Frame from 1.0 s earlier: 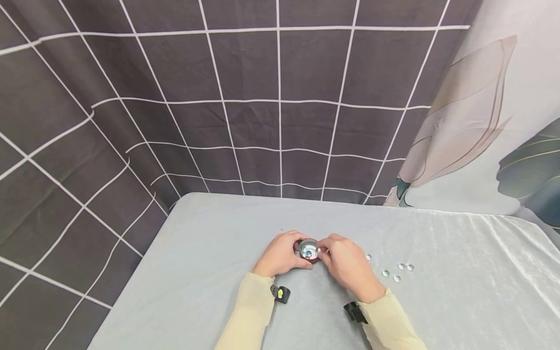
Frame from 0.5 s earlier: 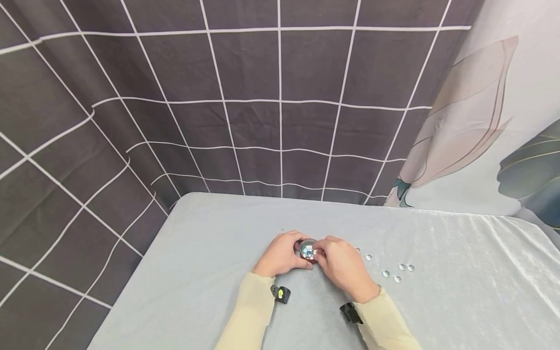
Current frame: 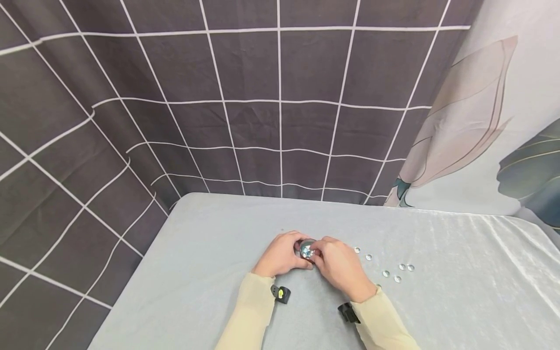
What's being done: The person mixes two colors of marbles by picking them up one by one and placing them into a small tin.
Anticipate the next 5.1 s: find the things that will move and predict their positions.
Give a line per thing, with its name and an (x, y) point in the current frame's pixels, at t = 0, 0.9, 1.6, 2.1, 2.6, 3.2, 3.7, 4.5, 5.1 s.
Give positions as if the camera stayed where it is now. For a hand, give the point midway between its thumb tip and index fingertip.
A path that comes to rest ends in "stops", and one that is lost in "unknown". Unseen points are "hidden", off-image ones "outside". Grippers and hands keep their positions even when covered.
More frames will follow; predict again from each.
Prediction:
right hand: (316, 257) (315, 260) (315, 258) (316, 257) (319, 257) (330, 260) (343, 266) (360, 277) (362, 282)

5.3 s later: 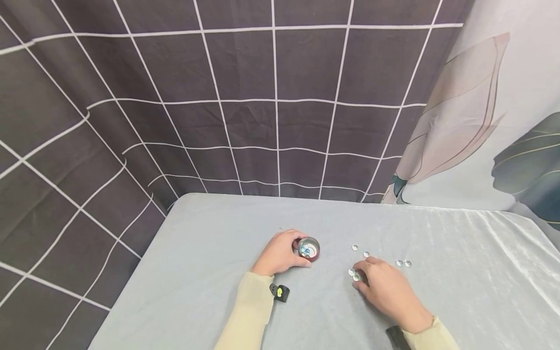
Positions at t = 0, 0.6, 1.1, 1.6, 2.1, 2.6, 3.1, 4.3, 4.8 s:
clear glass marble: (351, 272) (351, 272) (351, 272) (352, 272) (352, 270) (352, 269) (349, 266) (332, 251) (325, 251)
right hand: (359, 279) (355, 277) (356, 276) (357, 275) (356, 274) (356, 272) (353, 270) (337, 254) (329, 253)

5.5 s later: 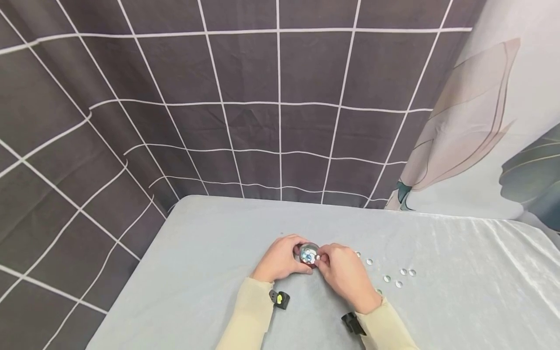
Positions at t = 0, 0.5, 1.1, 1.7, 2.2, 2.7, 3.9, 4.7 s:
right hand: (322, 260) (321, 259) (321, 260) (332, 258) (343, 264) (353, 268) (365, 289) (366, 292)

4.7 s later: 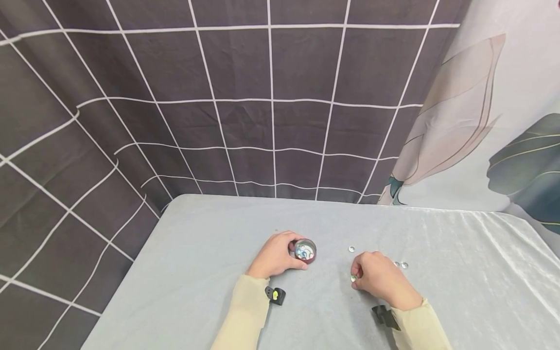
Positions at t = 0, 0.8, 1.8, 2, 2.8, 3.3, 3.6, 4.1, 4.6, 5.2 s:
pale green glass marble: (353, 279) (353, 279) (350, 273) (349, 271) (346, 269) (342, 266) (341, 264) (338, 261) (331, 256) (324, 251)
right hand: (361, 286) (361, 286) (356, 279) (355, 278) (352, 274) (348, 271) (346, 268) (343, 264) (336, 260) (328, 255)

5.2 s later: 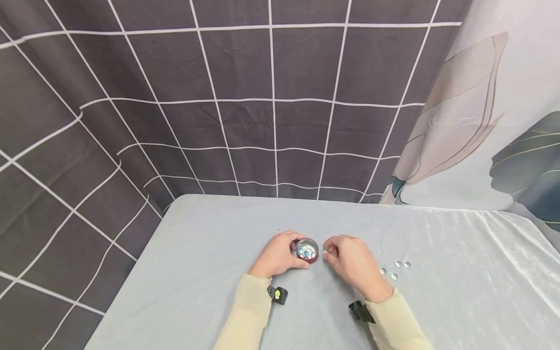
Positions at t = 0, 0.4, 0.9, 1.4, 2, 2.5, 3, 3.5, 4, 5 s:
pale green glass marble: (326, 251) (319, 249) (314, 246) (311, 246) (310, 244) (310, 246) (310, 247) hidden hidden hidden
right hand: (330, 255) (323, 253) (318, 250) (315, 249) (315, 248) (315, 247) (316, 248) (318, 249) (330, 255) (357, 271)

